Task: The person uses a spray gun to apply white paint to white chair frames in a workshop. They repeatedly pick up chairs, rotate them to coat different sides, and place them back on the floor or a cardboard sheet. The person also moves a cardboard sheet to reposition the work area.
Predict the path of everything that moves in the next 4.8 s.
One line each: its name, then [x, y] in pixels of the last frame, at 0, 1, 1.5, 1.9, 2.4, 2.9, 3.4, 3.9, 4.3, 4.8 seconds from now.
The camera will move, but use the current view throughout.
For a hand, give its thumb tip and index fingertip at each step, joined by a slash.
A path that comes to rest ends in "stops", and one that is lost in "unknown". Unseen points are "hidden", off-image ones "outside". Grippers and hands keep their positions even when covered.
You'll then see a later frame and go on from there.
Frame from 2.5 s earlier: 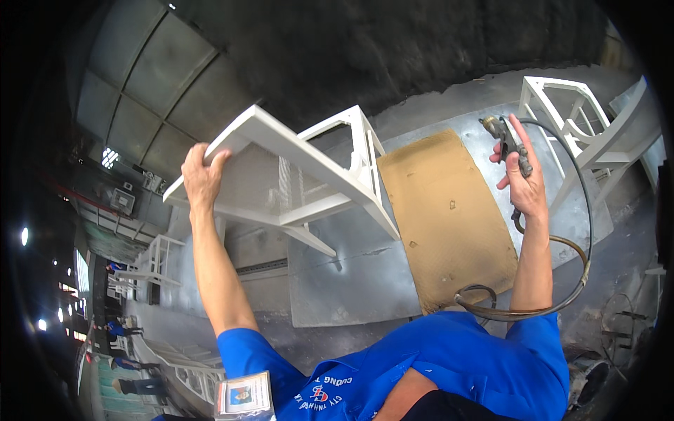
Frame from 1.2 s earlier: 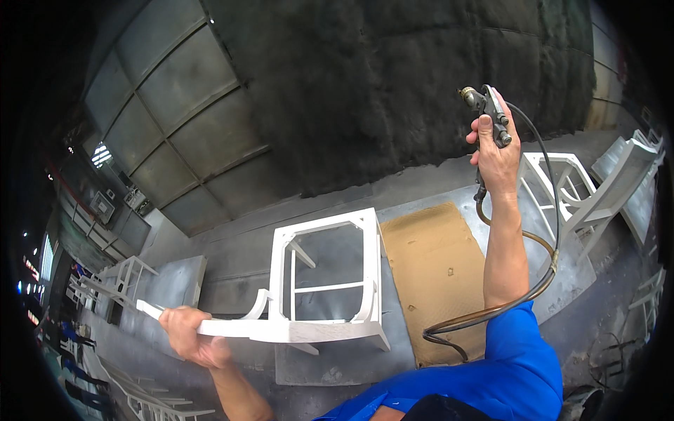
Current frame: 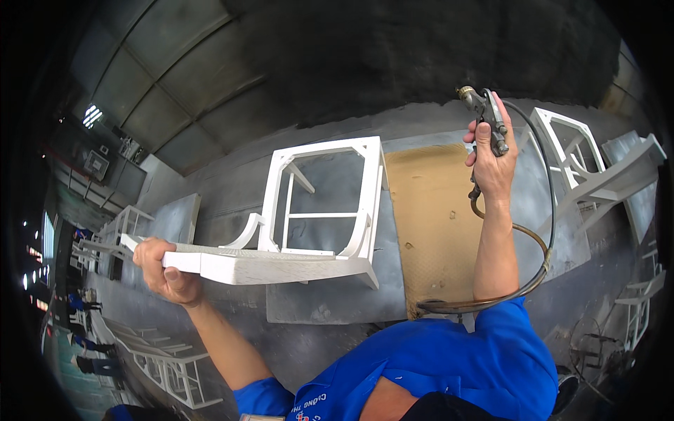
metal spray gun with hoses: [488, 119] [515, 120] [502, 147] [504, 153] [503, 151] [498, 150] [483, 165] [390, 214] [337, 207] [397, 212]
right hand: [480, 119]/[489, 94] [511, 120]/[519, 95] [518, 142]/[510, 121] [503, 152]/[509, 131] [493, 151]/[503, 128] [488, 153]/[499, 127] [473, 172]/[482, 143] [382, 224]/[383, 195] [332, 218]/[329, 191] [388, 220]/[388, 190]

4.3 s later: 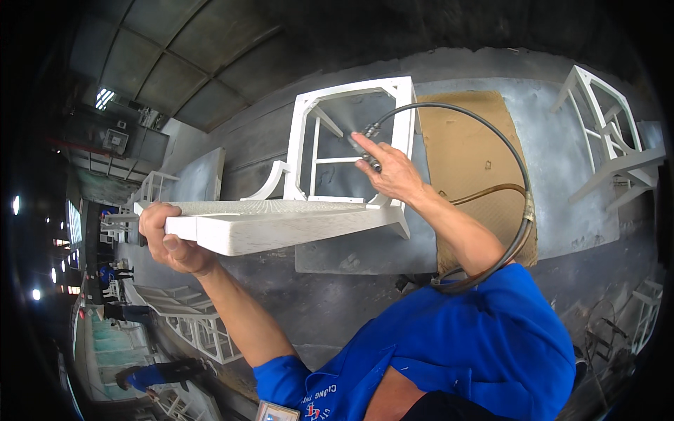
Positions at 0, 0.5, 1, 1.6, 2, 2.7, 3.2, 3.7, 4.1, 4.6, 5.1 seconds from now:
white chair frame with cane back: [311, 204] [313, 203] [320, 203] [324, 200] [323, 199] [324, 200] [321, 201] [320, 200] [321, 202] [327, 201] [337, 203]
metal spray gun with hoses: [365, 152] [432, 159] [429, 155] [386, 163] [399, 117] [385, 137] [398, 102] [424, 143] [520, 114] [589, 159] [580, 269]
left hand: [164, 239]/[178, 210] [164, 244]/[175, 211] [153, 249]/[172, 218] [164, 225]/[164, 232] [158, 229]/[164, 237] [150, 231]/[163, 233] [159, 226]/[169, 232] [167, 230]/[166, 227] [172, 229]/[157, 218] [114, 281]/[119, 240] [280, 168]/[295, 170]
right hand: [360, 164]/[355, 135] [422, 167]/[422, 134] [426, 166]/[417, 135] [382, 168]/[364, 151] [394, 126]/[381, 105] [382, 144]/[367, 127] [392, 107]/[383, 89] [424, 150]/[406, 127] [525, 116]/[513, 96] [595, 162]/[591, 148] [581, 275]/[590, 256]

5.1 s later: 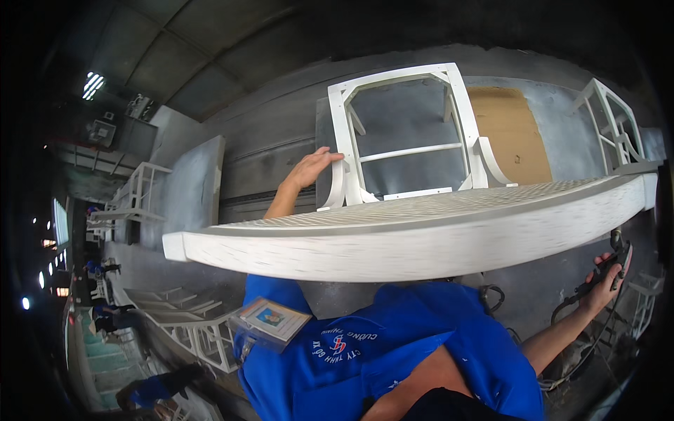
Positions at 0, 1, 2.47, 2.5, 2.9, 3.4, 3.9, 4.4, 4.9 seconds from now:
metal spray gun with hoses: [616, 261] [561, 356] [130, 289] [136, 279] [195, 160] [187, 107] [159, 97] [155, 82] [155, 100]
left hand: [328, 156]/[339, 160] [330, 214]/[339, 178] [291, 229]/[292, 225] [290, 225]/[292, 220] [237, 157]/[240, 149] [259, 201]/[265, 197] [264, 194]/[270, 190] [186, 130]/[177, 122] [126, 99]/[128, 88]
right hand: [618, 265]/[621, 250] [562, 364]/[576, 346] [127, 318]/[114, 292] [131, 299]/[123, 269] [177, 169]/[210, 142] [163, 121]/[197, 77] [133, 119]/[157, 65] [137, 96]/[157, 49] [158, 70]/[164, 65]

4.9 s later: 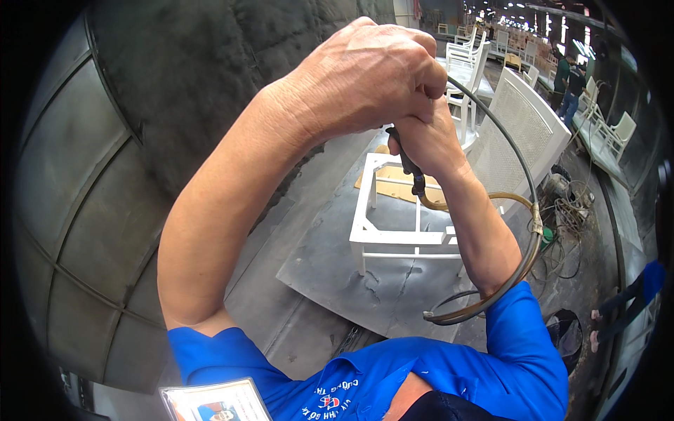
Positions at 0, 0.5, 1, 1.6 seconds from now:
metal spray gun with hoses: [405, 142] [405, 77] [428, 57] [428, 56]
left hand: [424, 105]/[424, 92] [455, 93]/[453, 90] [492, 90]/[486, 90] [496, 102]/[493, 107]
right hand: [387, 111]/[381, 111] [405, 92]/[414, 80] [440, 86]/[453, 61] [448, 92]/[459, 72]

